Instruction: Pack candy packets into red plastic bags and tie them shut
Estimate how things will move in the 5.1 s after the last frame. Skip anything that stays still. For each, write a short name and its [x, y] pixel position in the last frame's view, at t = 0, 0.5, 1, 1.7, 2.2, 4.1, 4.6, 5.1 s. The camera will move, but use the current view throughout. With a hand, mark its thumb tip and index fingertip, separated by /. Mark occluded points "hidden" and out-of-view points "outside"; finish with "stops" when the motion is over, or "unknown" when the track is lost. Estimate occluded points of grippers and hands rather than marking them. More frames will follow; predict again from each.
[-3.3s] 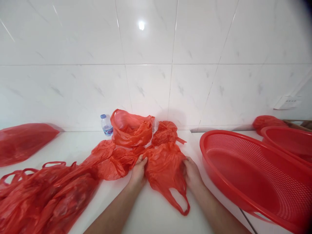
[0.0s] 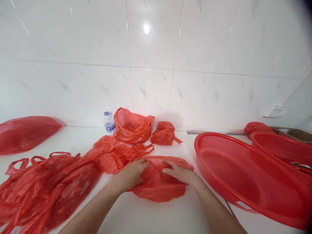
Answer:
red plastic bag: [160, 179] [161, 181] [161, 177] [158, 171] [156, 167] [158, 166] [157, 167] [159, 164]
red plastic colander basket: [285, 152] [285, 152] [285, 152] [285, 152] [285, 152] hidden outside [298, 218]
left hand: [144, 177]/[153, 167] [144, 188]/[153, 164] [150, 189]/[161, 180] [147, 175]/[153, 174] [154, 185]/[159, 186] [155, 186]/[158, 184] [157, 192]/[160, 184] [156, 187]/[159, 183]
right hand: [165, 166]/[166, 161] [175, 161]/[169, 166] [174, 156]/[169, 154] [171, 157]/[172, 159] [225, 186]/[227, 174] unknown

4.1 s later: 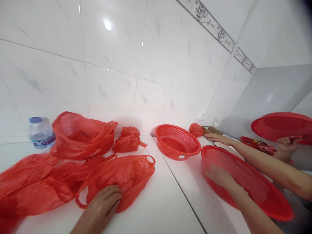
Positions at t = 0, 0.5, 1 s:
red plastic colander basket: hidden [234, 198] [214, 183]

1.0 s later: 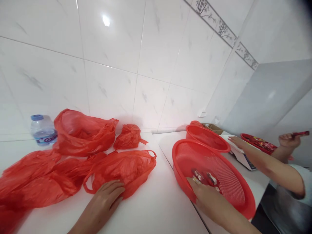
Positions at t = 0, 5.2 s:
red plastic bag: [124, 171] [133, 194]
red plastic colander basket: [212, 177] [205, 175]
left hand: [122, 198]/[125, 191] [105, 191]/[105, 179]
right hand: [204, 197]/[186, 179] [188, 166]/[189, 167]

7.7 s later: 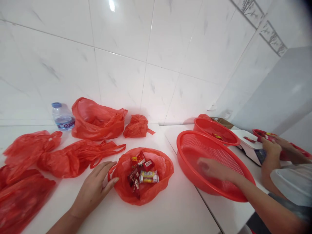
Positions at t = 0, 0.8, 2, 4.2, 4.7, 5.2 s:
red plastic bag: [143, 176] [142, 176] [145, 151] [142, 155] [140, 159] [142, 161]
left hand: [117, 179]/[116, 164] [120, 185]/[119, 168] [118, 127]/[116, 127] [125, 142]/[131, 142] [129, 141]/[133, 143] unknown
right hand: [206, 164]/[206, 164] [170, 181]/[164, 179] [181, 140]/[178, 143] [157, 141]/[153, 143] [154, 138]/[152, 139] [143, 141]/[138, 138]

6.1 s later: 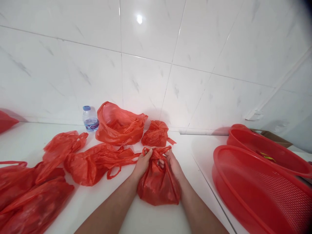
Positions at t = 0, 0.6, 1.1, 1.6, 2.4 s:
red plastic bag: [158, 181] [158, 181] [158, 180] [161, 180] [165, 170]
left hand: [155, 149]/[161, 150] [156, 150]/[161, 155] [155, 151]/[157, 149] [158, 155]/[155, 156] [142, 165]/[141, 168]

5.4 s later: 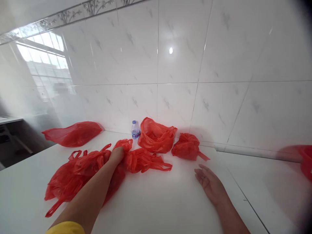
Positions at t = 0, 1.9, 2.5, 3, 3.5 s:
red plastic bag: [123, 146] [194, 174] [194, 180] [190, 182] [192, 207]
left hand: [128, 147]/[126, 145] [174, 163]/[171, 157] [173, 171]/[175, 171] [169, 163]/[168, 166] unknown
right hand: [202, 169]/[201, 166] [226, 171]/[220, 173] [225, 171]/[227, 171] [211, 194]/[211, 196] [220, 217]/[202, 199]

